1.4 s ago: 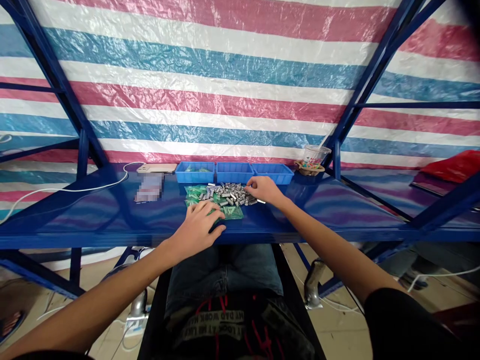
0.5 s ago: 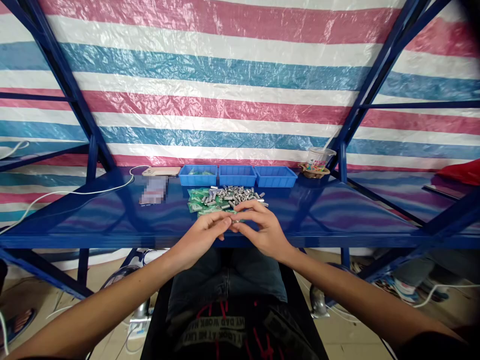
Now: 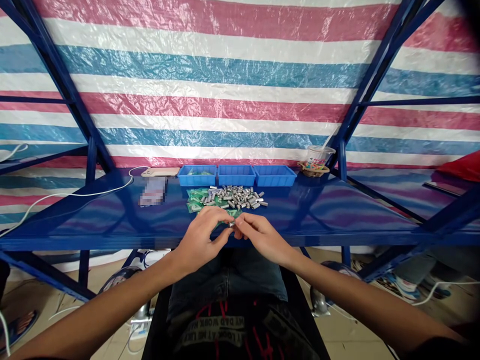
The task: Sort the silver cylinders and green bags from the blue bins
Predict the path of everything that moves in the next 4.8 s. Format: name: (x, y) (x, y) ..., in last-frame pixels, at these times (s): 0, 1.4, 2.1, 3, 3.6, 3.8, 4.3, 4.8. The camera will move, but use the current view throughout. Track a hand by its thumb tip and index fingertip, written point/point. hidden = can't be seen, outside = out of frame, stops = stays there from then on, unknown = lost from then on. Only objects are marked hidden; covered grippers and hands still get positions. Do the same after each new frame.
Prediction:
small silver cylinder: (233, 224) (232, 228) (232, 225) (247, 202) hidden hidden hidden hidden
small silver cylinder: hidden hidden hidden hidden hidden (236, 192) (229, 208) (232, 206)
left hand: (228, 226)/(233, 222) (233, 224)/(232, 228) (232, 228)/(233, 225) (228, 233)/(231, 220) (220, 224)/(222, 223) (220, 225)/(223, 223) (227, 211)/(228, 206) (230, 209)/(231, 200)
right hand: (235, 219)/(235, 233) (235, 229)/(232, 228) (236, 226)/(235, 229) (247, 202)/(245, 200) (238, 192)/(236, 193) (235, 191)/(236, 195) (236, 211)/(234, 210) (235, 210)/(235, 208)

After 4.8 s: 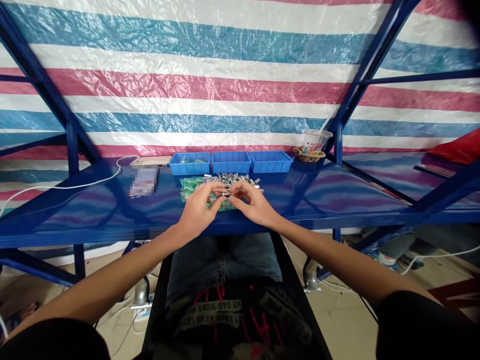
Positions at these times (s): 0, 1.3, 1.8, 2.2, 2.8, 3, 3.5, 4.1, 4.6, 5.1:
small silver cylinder: (227, 194) (248, 157) hidden hidden hidden hidden hidden hidden hidden hidden
small silver cylinder: hidden hidden (248, 187) (243, 186) (227, 198) (228, 199) (233, 153) hidden hidden hidden
left hand: (224, 197)/(225, 188) (226, 209)/(223, 201) (225, 210)/(222, 206) (225, 203)/(226, 199) (225, 201)/(225, 195) (225, 199)/(226, 197) (215, 199)/(217, 195) (216, 204)/(216, 201) stops
right hand: (230, 198)/(229, 196) (248, 160)/(248, 159) (250, 190)/(246, 190) (244, 191)/(237, 183) (231, 202)/(229, 200) (231, 202)/(229, 199) (237, 157)/(236, 150) (217, 185)/(215, 185) (217, 181)/(218, 184) (245, 176)/(247, 180)

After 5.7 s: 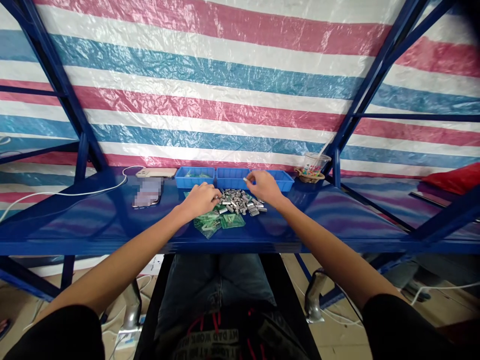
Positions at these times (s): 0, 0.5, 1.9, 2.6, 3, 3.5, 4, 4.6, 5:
small silver cylinder: (245, 180) (223, 194) (227, 210) hidden hidden hidden hidden hidden hidden
small silver cylinder: hidden hidden hidden hidden (244, 190) (228, 210) stops
left hand: (218, 198)/(220, 198) (218, 198)/(220, 196) (225, 213)/(226, 205) (230, 222)/(228, 223) (230, 217)/(227, 218) (227, 214)/(227, 217) (224, 217)/(222, 219) (226, 212)/(226, 216) (226, 216)/(224, 213)
right hand: (247, 179)/(247, 180) (227, 194)/(226, 198) (232, 209)/(230, 209) (239, 186)/(241, 182) (245, 194)/(240, 190) (234, 212)/(230, 214) (229, 212)/(228, 216) (230, 216)/(230, 213) (231, 210)/(229, 216)

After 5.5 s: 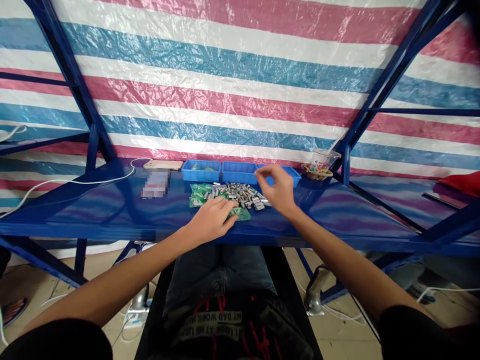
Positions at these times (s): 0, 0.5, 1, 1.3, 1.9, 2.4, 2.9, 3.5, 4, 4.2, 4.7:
small silver cylinder: hidden (265, 191) (266, 186) (240, 203) (236, 203) (231, 190) hidden hidden hidden hidden hidden
small silver cylinder: hidden hidden hidden hidden hidden hidden hidden (248, 198) (229, 202) stops
left hand: (237, 217)/(236, 208) (237, 218)/(234, 216) (239, 216)/(236, 213) (239, 205)/(238, 206) (233, 204)/(236, 201) (228, 198)/(229, 189) (228, 207)/(227, 207) (229, 209)/(227, 210) (229, 205)/(225, 209) (228, 205)/(228, 205) (226, 205)/(229, 204)
right hand: (258, 173)/(257, 173) (266, 193)/(266, 196) (265, 190)/(262, 186) (244, 210)/(241, 206) (241, 207)/(238, 204) (236, 190)/(234, 187) (246, 195)/(248, 195) (251, 199)/(247, 200) (231, 209)/(223, 205) (231, 210)/(227, 201) (231, 205)/(231, 209)

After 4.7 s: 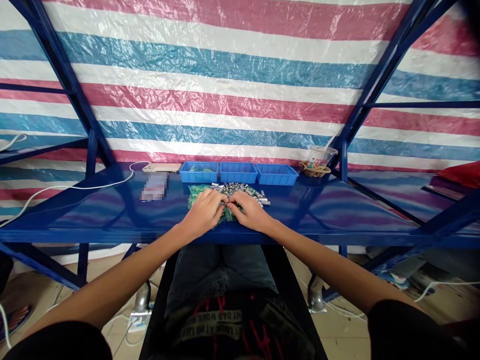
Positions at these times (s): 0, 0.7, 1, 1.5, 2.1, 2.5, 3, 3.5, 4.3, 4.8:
small silver cylinder: (227, 202) (251, 181) hidden hidden hidden hidden hidden hidden hidden hidden
left hand: (225, 205)/(228, 204) (227, 210)/(227, 208) (227, 210)/(226, 208) (222, 195)/(223, 203) (227, 201)/(227, 205) (227, 205)/(226, 202) (229, 210)/(229, 210) (222, 206)/(227, 205) (230, 200)/(234, 196) (234, 204)/(237, 198)
right hand: (229, 205)/(230, 209) (252, 181)/(251, 183) (228, 187)/(230, 190) (231, 195)/(230, 199) (231, 201)/(229, 204) (229, 199)/(231, 209) (238, 196)/(234, 198) (232, 210)/(229, 211) (232, 207)/(231, 208) (240, 204)/(237, 205)

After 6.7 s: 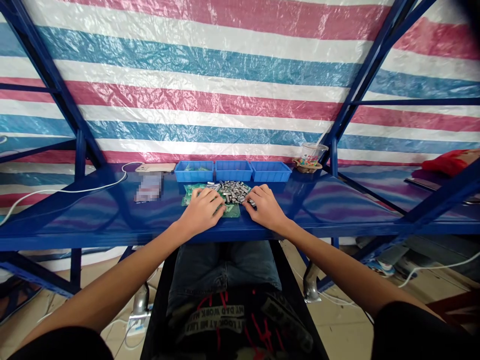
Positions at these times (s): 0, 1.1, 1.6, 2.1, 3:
small silver cylinder: (247, 201) (232, 203) stops
left hand: (224, 206)/(222, 207) (230, 207)/(233, 204) (233, 202)/(232, 209) (233, 208)/(232, 205) (232, 207)/(232, 196)
right hand: (244, 202)/(246, 203) (235, 202)/(234, 208) (236, 205)/(230, 205) (235, 202)/(236, 211) (234, 206)/(233, 211)

